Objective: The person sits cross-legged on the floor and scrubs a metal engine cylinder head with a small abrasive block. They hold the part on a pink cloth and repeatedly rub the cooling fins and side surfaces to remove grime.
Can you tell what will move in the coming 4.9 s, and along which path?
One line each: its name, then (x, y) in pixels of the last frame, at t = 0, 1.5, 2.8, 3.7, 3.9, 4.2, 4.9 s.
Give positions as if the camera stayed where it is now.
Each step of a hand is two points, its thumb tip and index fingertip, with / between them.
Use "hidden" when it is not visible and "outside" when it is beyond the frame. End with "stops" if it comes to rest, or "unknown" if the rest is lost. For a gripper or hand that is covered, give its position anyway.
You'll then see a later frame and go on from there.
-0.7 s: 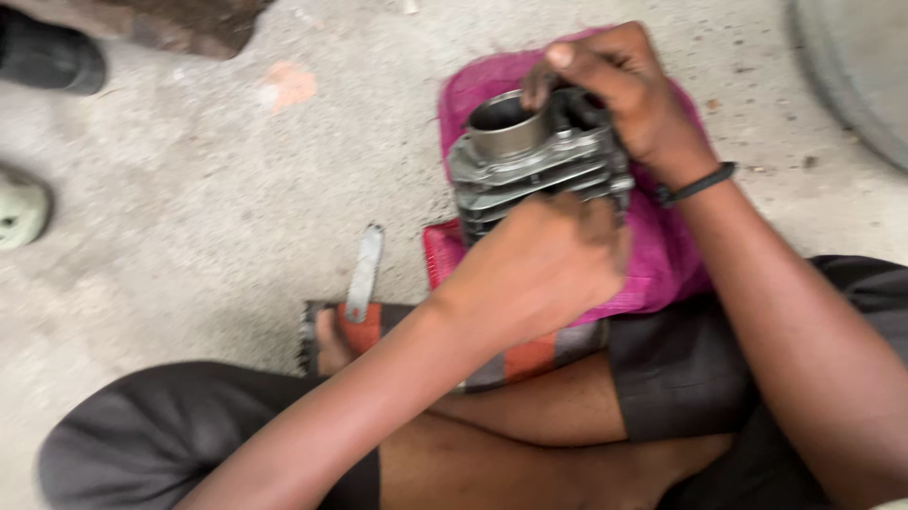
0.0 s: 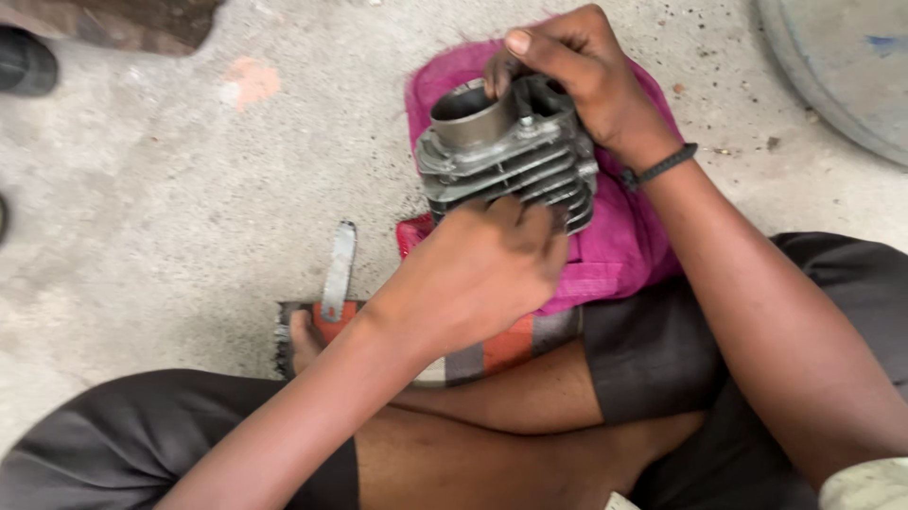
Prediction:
small dark abrasive block: hidden (544, 219) (508, 203) (523, 206) (534, 213) (549, 210) (554, 212)
left hand: (535, 262)/(541, 234) (515, 247)/(537, 218) (479, 238)/(506, 209) (501, 242)/(514, 217) (518, 258)/(534, 218) (522, 273)/(542, 218) (542, 263)/(553, 228)
right hand: (524, 42)/(511, 89) (536, 32)/(521, 72) (536, 25)/(520, 74) (532, 24)/(518, 70) (532, 26)/(520, 69) stops

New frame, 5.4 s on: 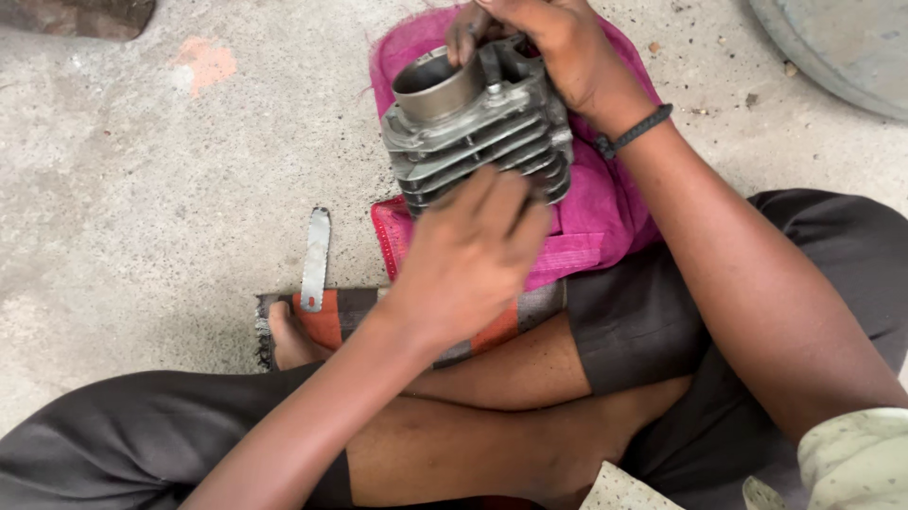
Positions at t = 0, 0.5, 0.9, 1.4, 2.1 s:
finned metal engine cylinder: (477, 127) (481, 133) (480, 136) (482, 126) (496, 134)
left hand: (527, 240)/(534, 206) (532, 247)/(535, 220) (525, 247)/(529, 221) (533, 234)/(544, 203) (499, 224)/(519, 173)
right hand: outside/(482, 52) outside/(484, 56) outside/(483, 52) outside/(486, 38) outside

